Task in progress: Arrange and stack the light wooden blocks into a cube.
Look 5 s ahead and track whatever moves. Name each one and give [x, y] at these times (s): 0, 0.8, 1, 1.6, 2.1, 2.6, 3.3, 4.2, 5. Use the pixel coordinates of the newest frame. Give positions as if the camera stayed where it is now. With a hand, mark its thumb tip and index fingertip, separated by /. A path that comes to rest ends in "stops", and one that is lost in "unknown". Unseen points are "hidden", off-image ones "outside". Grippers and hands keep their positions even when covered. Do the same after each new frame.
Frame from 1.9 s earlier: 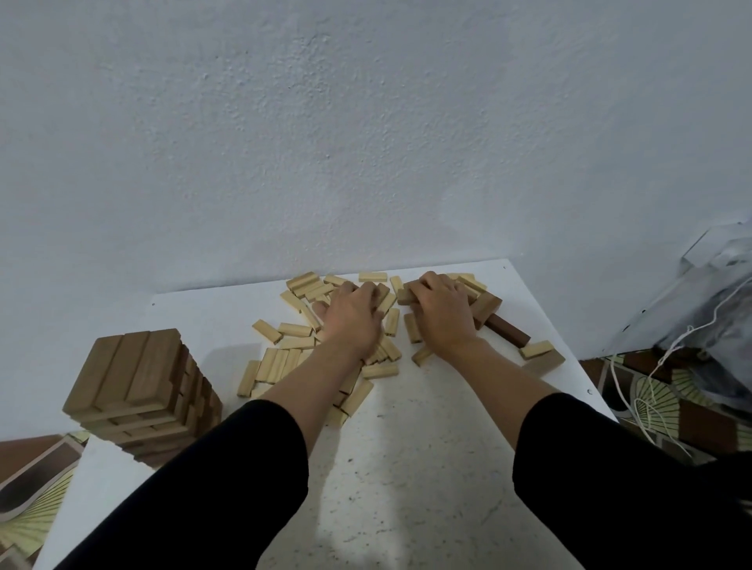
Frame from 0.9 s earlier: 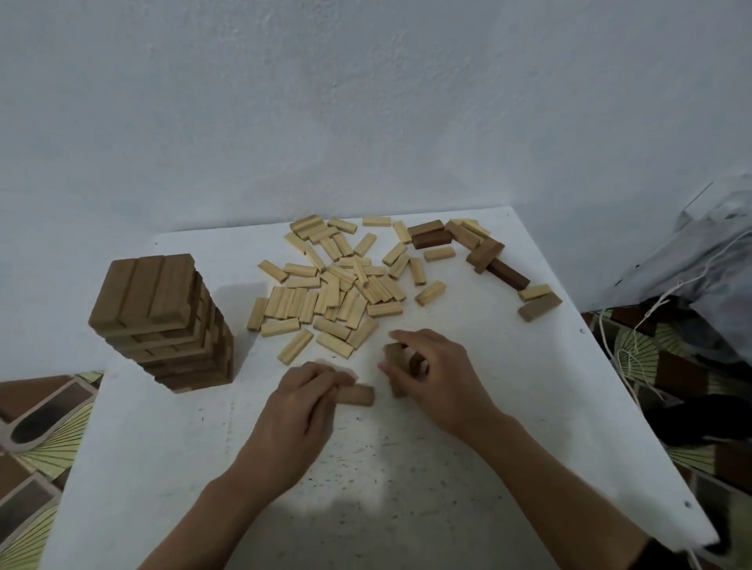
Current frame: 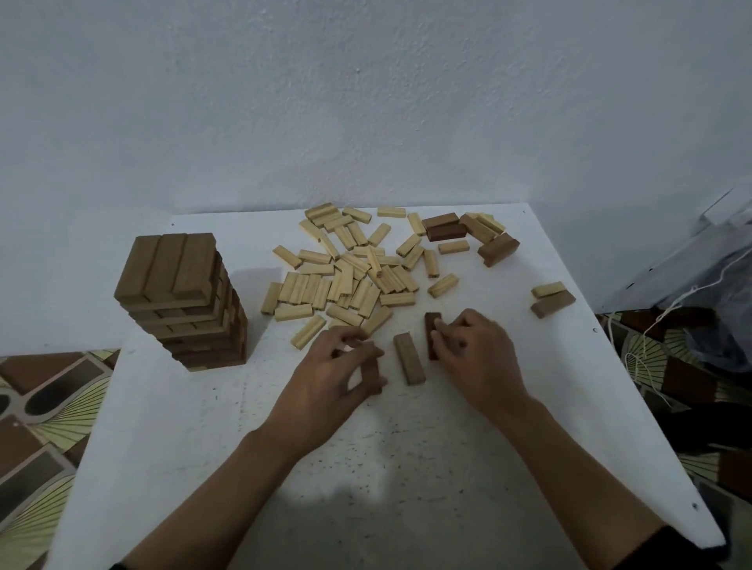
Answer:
set of three wooden blocks (two tan, one dark brown): [408, 357] [346, 400] [339, 402] [331, 390] [333, 390] [333, 389] [332, 389] [331, 390] [198, 330]
left hand: [380, 381]/[379, 353] [348, 434]/[348, 362] [343, 438]/[344, 367] [346, 426]/[320, 345] [325, 433]/[309, 354] [315, 413]/[297, 374] [321, 420]/[300, 372] [322, 423]/[313, 362] [172, 398]/[165, 286]
right hand: [436, 332]/[437, 322] [356, 440]/[348, 364] [348, 440]/[343, 374] [344, 429]/[351, 358] [355, 409]/[370, 352] [346, 412]/[364, 360] [346, 419]/[359, 351] [342, 420]/[345, 350] [237, 374]/[233, 278]

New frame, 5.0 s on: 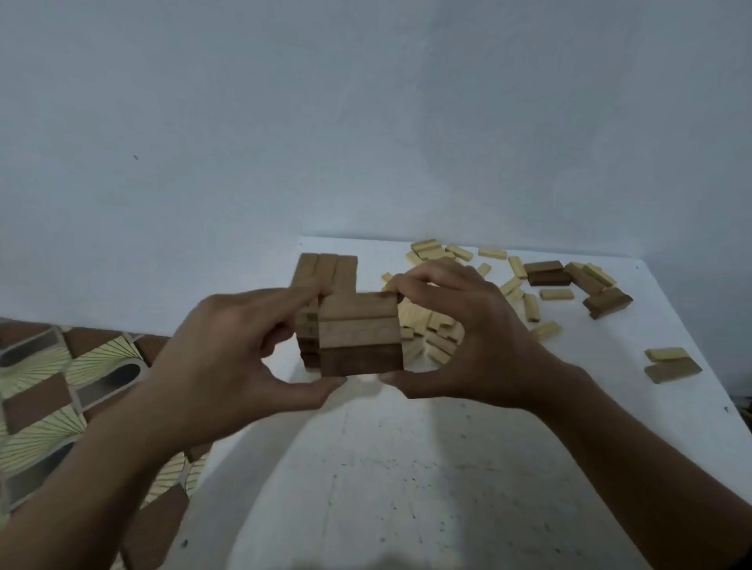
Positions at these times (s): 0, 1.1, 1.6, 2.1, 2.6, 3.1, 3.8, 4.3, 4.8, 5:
set of three wooden blocks (two tan, one dark brown): [360, 334] [325, 270] stops
left hand: [344, 383]/[346, 294] [301, 293]/[316, 249] [299, 294]/[314, 248] [298, 298]/[315, 243] [292, 292]/[309, 244] [263, 228]/[287, 226] [255, 270]/[293, 247] [260, 273]/[298, 248] [260, 270]/[293, 237] [264, 270]/[283, 240]
right hand: [380, 376]/[383, 296] [329, 298]/[343, 246] [328, 298]/[346, 249] [331, 301]/[345, 243] [328, 298]/[342, 244] [381, 249]/[378, 231] [351, 288]/[366, 250] [346, 288]/[361, 252] [345, 287]/[361, 248] [359, 279]/[369, 245]

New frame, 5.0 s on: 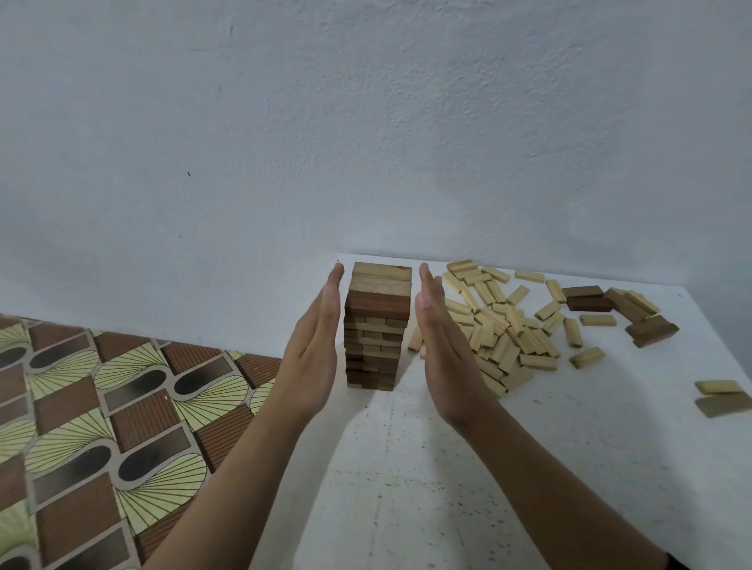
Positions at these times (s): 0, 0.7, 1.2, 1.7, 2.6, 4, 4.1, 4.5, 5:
left hand: [332, 288]/[343, 258] [461, 291]/[473, 292] [611, 371]/[617, 346] [589, 343]/[600, 322] [655, 364]/[651, 344] [499, 467]/[485, 387] [499, 462]/[486, 385] [492, 472]/[484, 396] [490, 470]/[489, 412]
right hand: [420, 299]/[424, 266] [509, 307]/[500, 316] [691, 397]/[698, 379] [653, 358]/[640, 331] [705, 430]/[698, 408] [510, 467]/[505, 392] [506, 464]/[500, 396] [504, 472]/[502, 389] [497, 469]/[492, 397]

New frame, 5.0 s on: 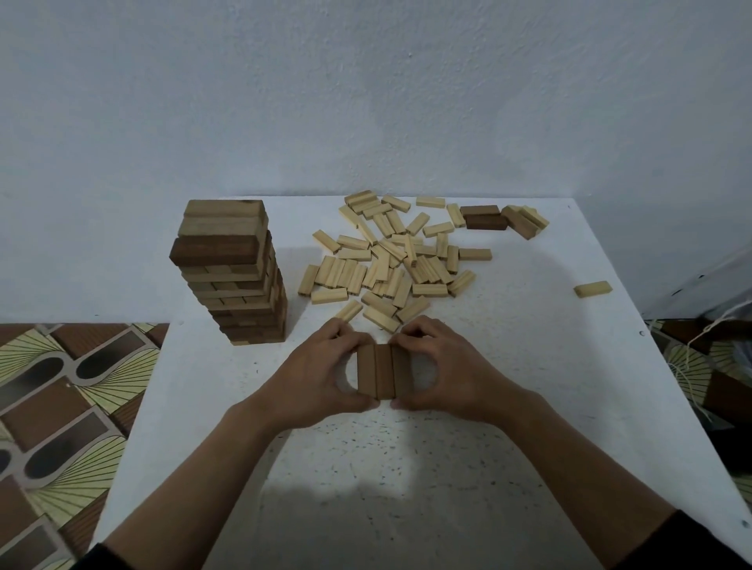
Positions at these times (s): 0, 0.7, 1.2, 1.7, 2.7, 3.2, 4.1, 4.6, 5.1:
set of three brown wooden blocks (reddish middle): [384, 371] [382, 377] [331, 261] [226, 211] [231, 227] [228, 223] [212, 225] stops
set of three brown wooden blocks (dark middle): [492, 219] [492, 219] [492, 219] [492, 219] [492, 219] [492, 219] [492, 219] [492, 219] [502, 234]
left hand: [381, 403]/[381, 347] [384, 414]/[379, 354] [319, 319]/[303, 228] [192, 239]/[207, 177] [190, 253]/[214, 191] [187, 239]/[208, 162] [398, 188]/[401, 182] [492, 241]/[493, 214] [488, 237]/[491, 220]
right hand: [388, 401]/[386, 332] [388, 409]/[380, 342] [340, 303]/[327, 208] [192, 241]/[213, 190] [202, 258]/[211, 191] [190, 246]/[215, 169] [412, 213]/[410, 225] [524, 253]/[519, 210] [522, 247]/[515, 222]

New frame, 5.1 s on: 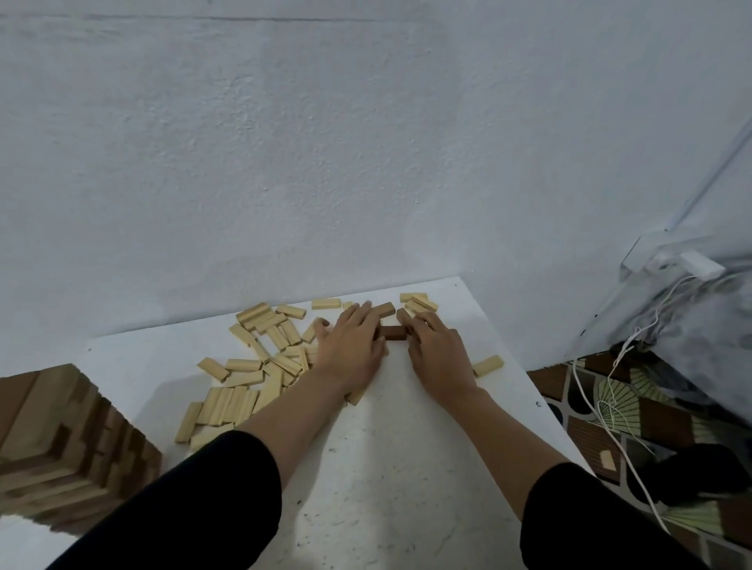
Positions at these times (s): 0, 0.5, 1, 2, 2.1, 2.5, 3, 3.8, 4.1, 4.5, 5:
set of three brown wooden blocks (dark middle): [394, 327] [404, 349] [397, 402] [338, 478] [336, 481] [332, 491] [310, 506] [290, 518] stops
left hand: [379, 333]/[382, 314] [397, 365]/[398, 358] [377, 436]/[389, 421] [337, 509]/[330, 433] [336, 515]/[332, 432] [333, 523]/[331, 435] [299, 542]/[295, 457] [277, 561]/[280, 476] [273, 569]/[272, 478] outside/[267, 486] [261, 561]/[246, 501]
right hand: [415, 336]/[405, 312] [415, 364]/[418, 365] [410, 418]/[416, 373] [344, 518]/[330, 445] [342, 522]/[332, 447] [331, 534]/[330, 461] [334, 469]/[338, 460] outside/[307, 466] [294, 563]/[302, 475] [291, 565]/[300, 474] [300, 551]/[322, 462]

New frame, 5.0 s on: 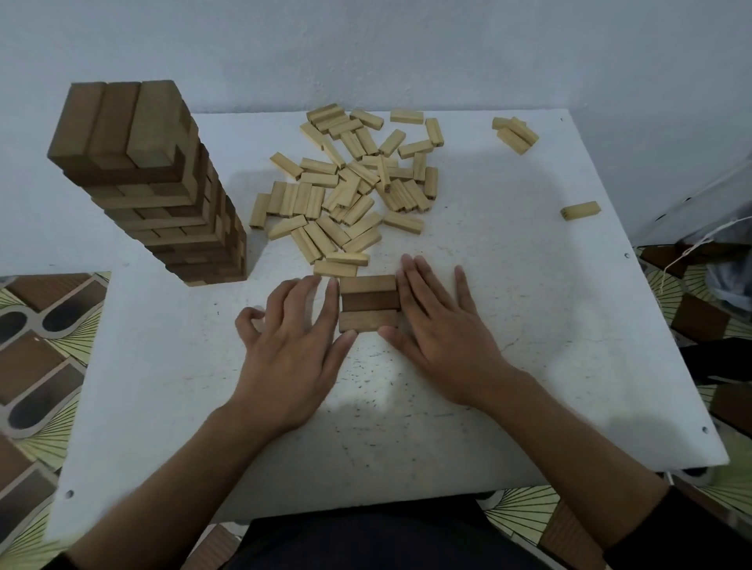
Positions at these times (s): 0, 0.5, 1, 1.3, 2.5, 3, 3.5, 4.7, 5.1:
set of three brown wooden blocks (dark middle): [369, 302] [368, 300] [368, 301] [368, 301] [359, 250] [206, 97] [49, 59] [91, 98] [88, 96]
left hand: [348, 327]/[328, 285] [349, 325]/[330, 287] [360, 333]/[333, 274] [361, 336]/[344, 264] [349, 300]/[337, 215] [173, 177]/[140, 33] outside/[28, 12] [51, 147]/[72, 62] [53, 148]/[71, 48]
right hand: [382, 326]/[401, 266] [382, 322]/[398, 268] [377, 327]/[401, 255] [379, 331]/[388, 259] [376, 290]/[379, 214] [248, 183]/[242, 48] [73, 110]/[108, 41] [97, 142]/[133, 83] [76, 136]/[130, 55]

